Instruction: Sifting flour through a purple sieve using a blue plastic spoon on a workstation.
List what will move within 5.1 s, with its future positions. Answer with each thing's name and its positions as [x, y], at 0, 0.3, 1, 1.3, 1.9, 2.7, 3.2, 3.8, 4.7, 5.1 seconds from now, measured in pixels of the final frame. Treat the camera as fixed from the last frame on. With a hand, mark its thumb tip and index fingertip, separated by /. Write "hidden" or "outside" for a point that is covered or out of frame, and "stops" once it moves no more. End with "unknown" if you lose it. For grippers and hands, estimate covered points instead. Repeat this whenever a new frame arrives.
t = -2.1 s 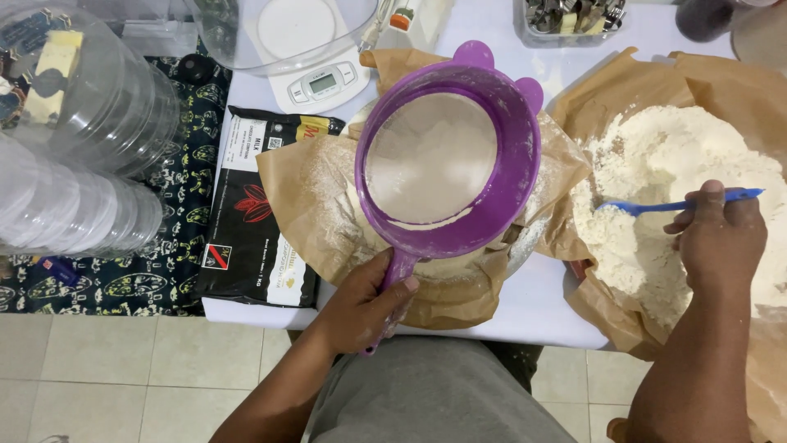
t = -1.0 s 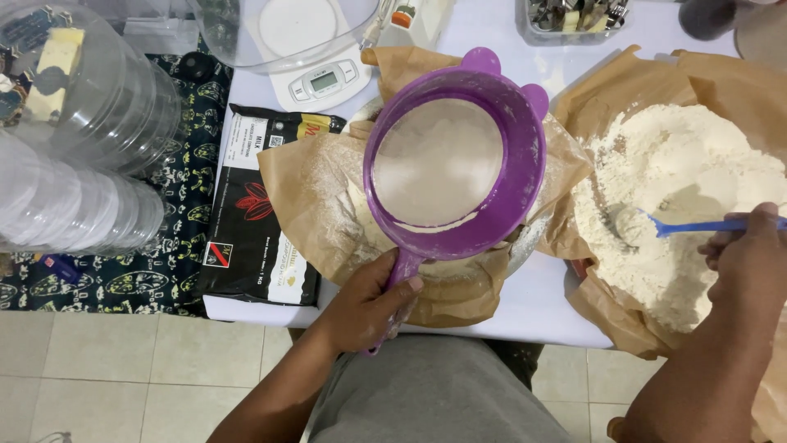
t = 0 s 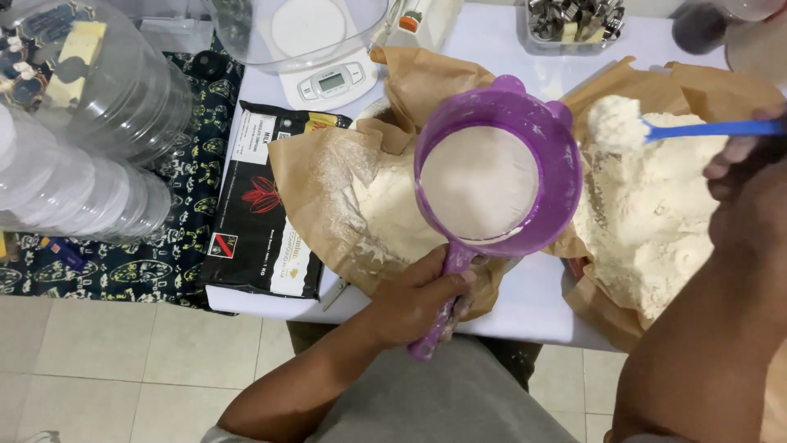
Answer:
purple plastic sieve: [494, 185] [489, 188] [483, 193] [481, 192] [469, 194] [461, 198] [456, 188] [443, 188] [443, 184] [459, 174]
blue plastic spoon: [695, 129] [597, 126] [523, 128] [524, 140] [534, 174] [563, 214] [535, 195] [433, 177] [438, 221] [532, 162]
left hand: [472, 276]/[470, 280] [474, 281]/[483, 271] [469, 285]/[467, 287] [462, 284]/[464, 286] [448, 291]/[459, 283] [448, 302]/[457, 294] [445, 298]/[445, 296] [436, 295]/[431, 301] [427, 290]/[428, 286] [432, 285]/[421, 293]
right hand: [785, 117]/[759, 119] [653, 87]/[623, 110] [550, 81]/[549, 115] [547, 126]/[538, 132] [569, 206]/[548, 195] [605, 215]/[591, 213] [564, 143]/[553, 191] [448, 205]/[434, 187] [474, 254]/[452, 234] [565, 192]/[548, 171]

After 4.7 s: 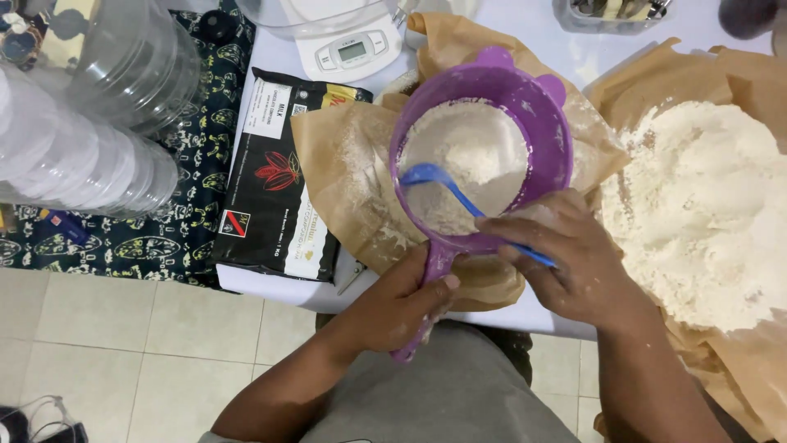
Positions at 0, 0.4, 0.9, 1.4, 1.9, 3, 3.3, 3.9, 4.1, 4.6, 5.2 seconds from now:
purple plastic sieve: [477, 170] [497, 160] [489, 152] [490, 152] [479, 148] [505, 168] [480, 152] [495, 160] [500, 163] [503, 163] [486, 153]
blue plastic spoon: [472, 210] [578, 151] [587, 140] [575, 150] [537, 213] [521, 149] [555, 163] [530, 191] [564, 157] [562, 174] [575, 139]
left hand: [455, 281]/[454, 276] [463, 277]/[449, 285] [458, 265]/[473, 251] [459, 264]/[472, 228] [468, 263]/[475, 243] [474, 276]/[467, 282] [456, 264]/[463, 260] [467, 270]/[482, 253] [470, 275]/[481, 264] [470, 274]/[477, 266] [460, 264]/[473, 245]
right hand: [509, 247]/[488, 225] [615, 185]/[593, 162] [614, 181]/[604, 152] [599, 197]/[585, 161] [578, 233]/[551, 224] [543, 195]/[527, 169] [578, 206]/[560, 188] [565, 213]/[546, 201] [594, 179]/[577, 166] [599, 179]/[578, 183] [594, 171]/[573, 154]

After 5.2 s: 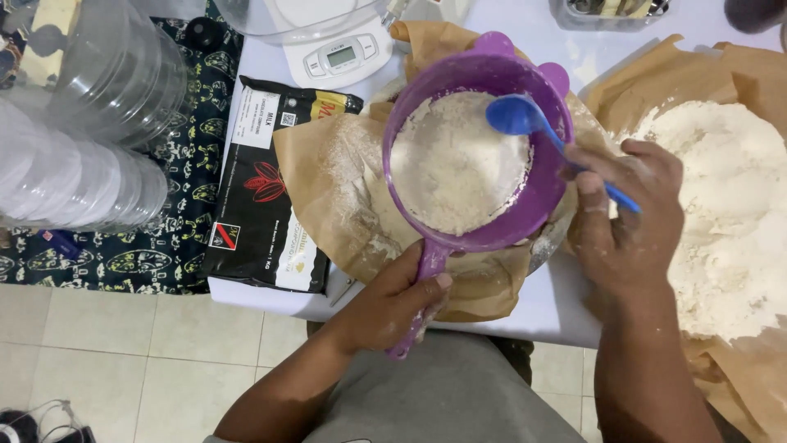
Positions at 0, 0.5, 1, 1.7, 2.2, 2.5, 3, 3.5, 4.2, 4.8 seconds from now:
purple plastic sieve: [473, 164] [486, 168] [482, 166] [472, 165] [479, 167] [477, 167] [489, 174] [483, 171] [476, 165] [470, 162]
blue plastic spoon: [563, 149] [519, 181] [518, 189] [538, 195] [535, 168] [568, 157] [478, 196] [493, 216] [501, 210] [538, 195]
left hand: [447, 278]/[463, 257] [454, 284]/[461, 277] [451, 285]/[467, 263] [445, 281]/[462, 247] [447, 284]/[458, 276] [447, 285]/[460, 266] [457, 294]/[456, 288] [452, 290]/[456, 287] [447, 280]/[461, 250] [447, 278]/[460, 245]
right hand: [582, 183]/[562, 163] [561, 216]/[537, 190] [550, 221]/[528, 209] [560, 227]/[541, 213] [569, 201]/[550, 189] [596, 192]/[572, 187] [498, 222]/[493, 205] [518, 232]/[501, 220] [530, 230]/[515, 205] [575, 211]/[554, 188]

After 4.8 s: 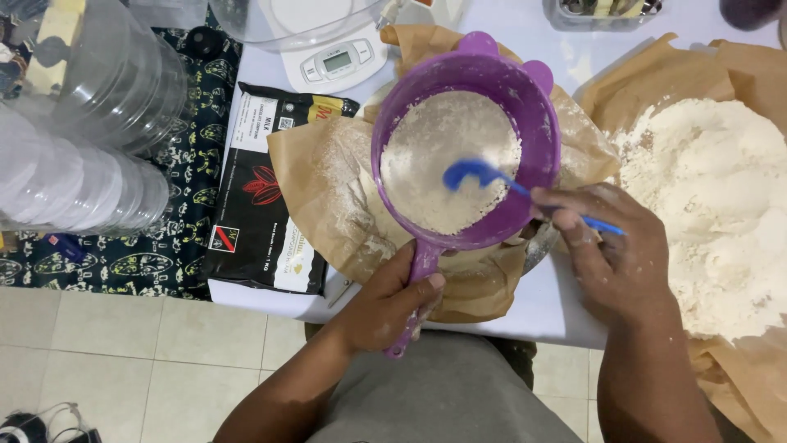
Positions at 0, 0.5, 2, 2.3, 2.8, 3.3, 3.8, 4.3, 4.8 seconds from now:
purple plastic sieve: [462, 162] [459, 158] [476, 156] [474, 156] [454, 148] [471, 169] [460, 164] [461, 168] [449, 170]
blue plastic spoon: [529, 194] [553, 185] [553, 163] [567, 164] [571, 173] [515, 200] [515, 209] [483, 225] [532, 174]
left hand: [440, 278]/[454, 246] [439, 275]/[454, 238] [441, 281]/[446, 270] [433, 275]/[449, 255] [434, 278]/[444, 260] [446, 290]/[443, 295] [446, 288]/[458, 277] [453, 287]/[455, 293] [444, 285]/[449, 290]
right hand: [566, 209]/[546, 187] [579, 205]/[558, 201] [586, 211]/[568, 182] [605, 217]/[589, 189] [618, 223]/[596, 195] [559, 211]/[539, 208] [561, 213]/[540, 211] [522, 230]/[508, 229] [568, 189]/[545, 185]

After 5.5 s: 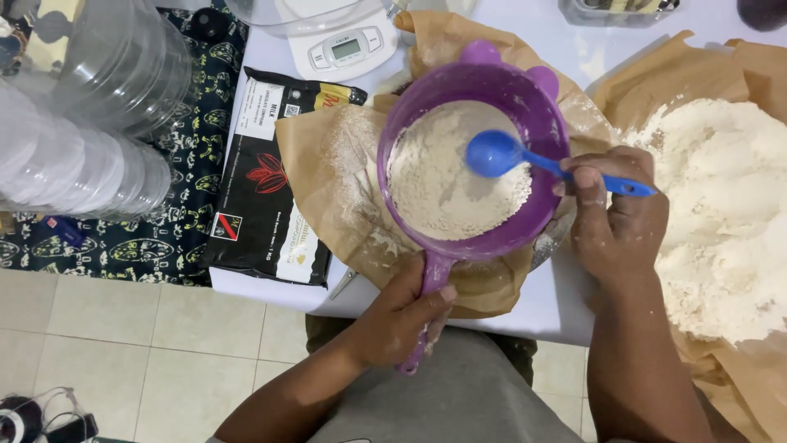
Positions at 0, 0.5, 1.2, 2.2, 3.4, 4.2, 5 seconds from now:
blue plastic spoon: [556, 167] [566, 171] [592, 161] [483, 213] [531, 189] [559, 180] [558, 181]
left hand: [455, 292]/[445, 298] [451, 294]/[444, 296] [452, 294]/[444, 298] [454, 293]/[458, 288] [449, 287]/[443, 290] [452, 287]/[451, 283] [458, 286]/[457, 282]
right hand: [589, 170]/[574, 174] [594, 172]/[581, 177] [639, 159]/[615, 165] [508, 229]/[491, 213] [548, 218]/[529, 197] [562, 200]/[542, 187] [558, 210]/[552, 189]

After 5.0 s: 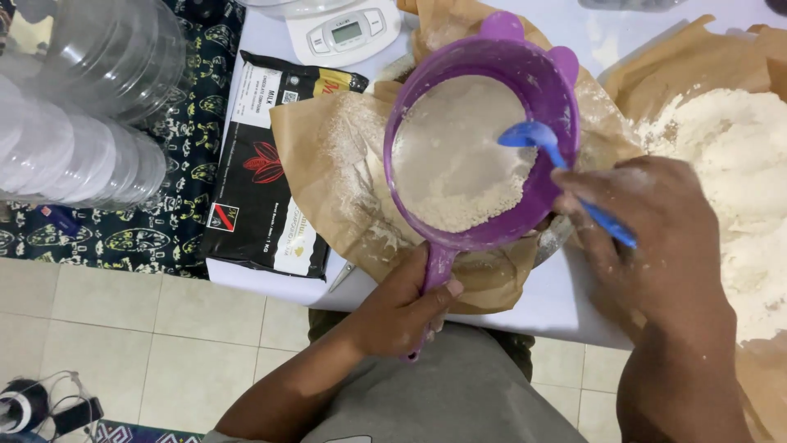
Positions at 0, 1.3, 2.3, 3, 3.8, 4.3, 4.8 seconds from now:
blue plastic spoon: [567, 176] [502, 180] [535, 168] [561, 205] [535, 195] [537, 232] [534, 201]
left hand: [459, 284]/[458, 278] [463, 292]/[462, 295] [458, 286]/[462, 268] [456, 283]/[450, 283] [454, 281]/[447, 295] [455, 277]/[453, 298] [451, 276]/[440, 325]
right hand: [565, 206]/[560, 184] [528, 151]/[495, 181] [554, 197]/[535, 177] [586, 207]/[557, 208] [551, 203]/[537, 202] [538, 237]/[537, 236] [549, 219]/[530, 217]

